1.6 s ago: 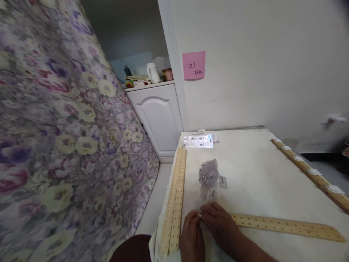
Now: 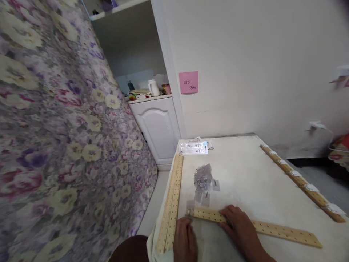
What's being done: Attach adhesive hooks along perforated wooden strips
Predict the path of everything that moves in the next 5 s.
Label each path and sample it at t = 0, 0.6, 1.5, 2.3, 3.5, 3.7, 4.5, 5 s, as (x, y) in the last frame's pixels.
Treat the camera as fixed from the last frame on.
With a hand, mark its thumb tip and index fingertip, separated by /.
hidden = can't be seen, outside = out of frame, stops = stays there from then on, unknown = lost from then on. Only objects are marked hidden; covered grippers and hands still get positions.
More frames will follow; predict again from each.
clear adhesive hook: hidden (205, 193) (209, 210) (211, 223) (204, 211) stops
left hand: (189, 227)/(193, 223) (191, 228)/(195, 226) (205, 226)/(206, 224) (211, 227)/(210, 237) (204, 227)/(207, 222) (205, 225)/(207, 220) (206, 225)/(208, 221) (203, 221)/(206, 221)
right hand: (224, 223)/(220, 217) (211, 193)/(206, 194) (215, 219)/(217, 223) (214, 216)/(213, 217) (208, 205)/(206, 206) stops

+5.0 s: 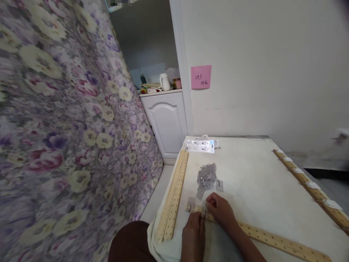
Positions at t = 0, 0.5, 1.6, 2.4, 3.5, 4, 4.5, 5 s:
clear adhesive hook: hidden hidden hidden hidden (200, 193) (198, 192) (218, 209) (218, 225)
left hand: (202, 218)/(205, 218) (201, 217)/(204, 221) (201, 217)/(204, 222) (200, 225)/(204, 221) (198, 227)/(205, 223) unknown
right hand: (209, 205)/(208, 204) (209, 205)/(208, 205) (207, 208)/(208, 204) (208, 203)/(209, 201) (209, 196)/(204, 193) (204, 194)/(200, 197) (227, 219)/(223, 225) (227, 229)/(230, 239)

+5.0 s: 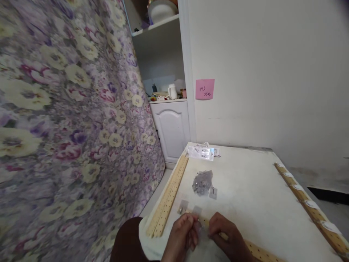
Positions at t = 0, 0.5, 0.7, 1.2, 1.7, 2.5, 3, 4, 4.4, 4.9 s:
clear adhesive hook: (203, 227) (206, 226) (209, 232) (214, 225) (211, 222) stops
left hand: (196, 216)/(197, 222) (203, 226)/(197, 228) (209, 231)/(203, 235) (207, 238)/(209, 242) (208, 230)/(211, 233) (207, 229)/(211, 230) (208, 228)/(211, 229) (204, 245)/(210, 230) stops
right hand: (211, 232)/(212, 241) (213, 221)/(210, 222) (214, 227)/(212, 221) (216, 213)/(208, 213) (214, 215)/(208, 212) (213, 216)/(209, 212) (212, 220)/(209, 212) stops

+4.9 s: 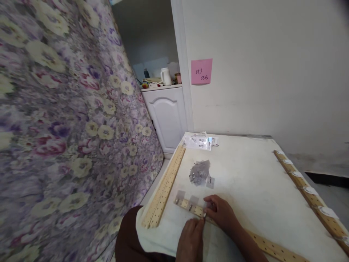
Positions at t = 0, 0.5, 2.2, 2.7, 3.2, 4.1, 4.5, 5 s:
clear adhesive hook: (207, 210) (206, 209) (200, 200) stops
clear adhesive hook: (210, 183) (210, 183) (210, 183) (209, 180) (219, 199) (215, 216) (218, 211) (214, 209)
left hand: (200, 234)/(206, 220) (200, 232)/(207, 220) (196, 234)/(205, 227) unknown
right hand: (208, 210)/(205, 201) (208, 211)/(205, 199) (221, 200)/(219, 198) (212, 178)/(211, 179) (222, 194)/(224, 196) (216, 208)/(215, 204) (219, 205)/(220, 207) (216, 204)/(214, 202)

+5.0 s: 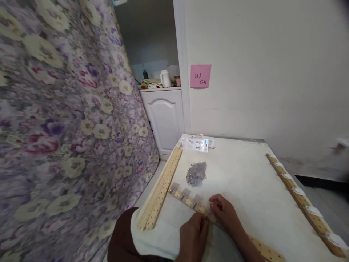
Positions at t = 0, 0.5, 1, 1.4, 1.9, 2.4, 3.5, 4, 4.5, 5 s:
left hand: (204, 223)/(207, 224) (204, 222)/(207, 225) (205, 222)/(207, 226) (203, 221)/(204, 223) (204, 219)/(209, 217) (205, 218)/(209, 216) (202, 229)/(208, 218) stops
right hand: (213, 205)/(211, 203) (212, 206)/(211, 204) (214, 208)/(212, 205) (214, 207)/(212, 204) (214, 207)/(212, 205) (214, 208)/(212, 204) (214, 213)/(211, 204) stops

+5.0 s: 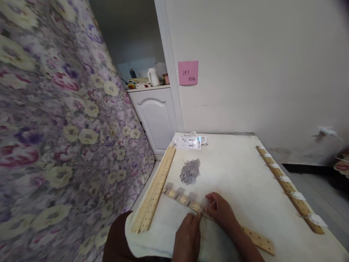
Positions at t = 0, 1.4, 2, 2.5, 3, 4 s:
clear adhesive hook: hidden hidden (192, 179) (194, 185) (214, 203) (225, 213)
right hand: (208, 208)/(207, 199) (204, 190)/(203, 190) (194, 181)/(195, 181) (199, 181)/(200, 180) (219, 196)/(216, 193) (225, 206)/(222, 206)

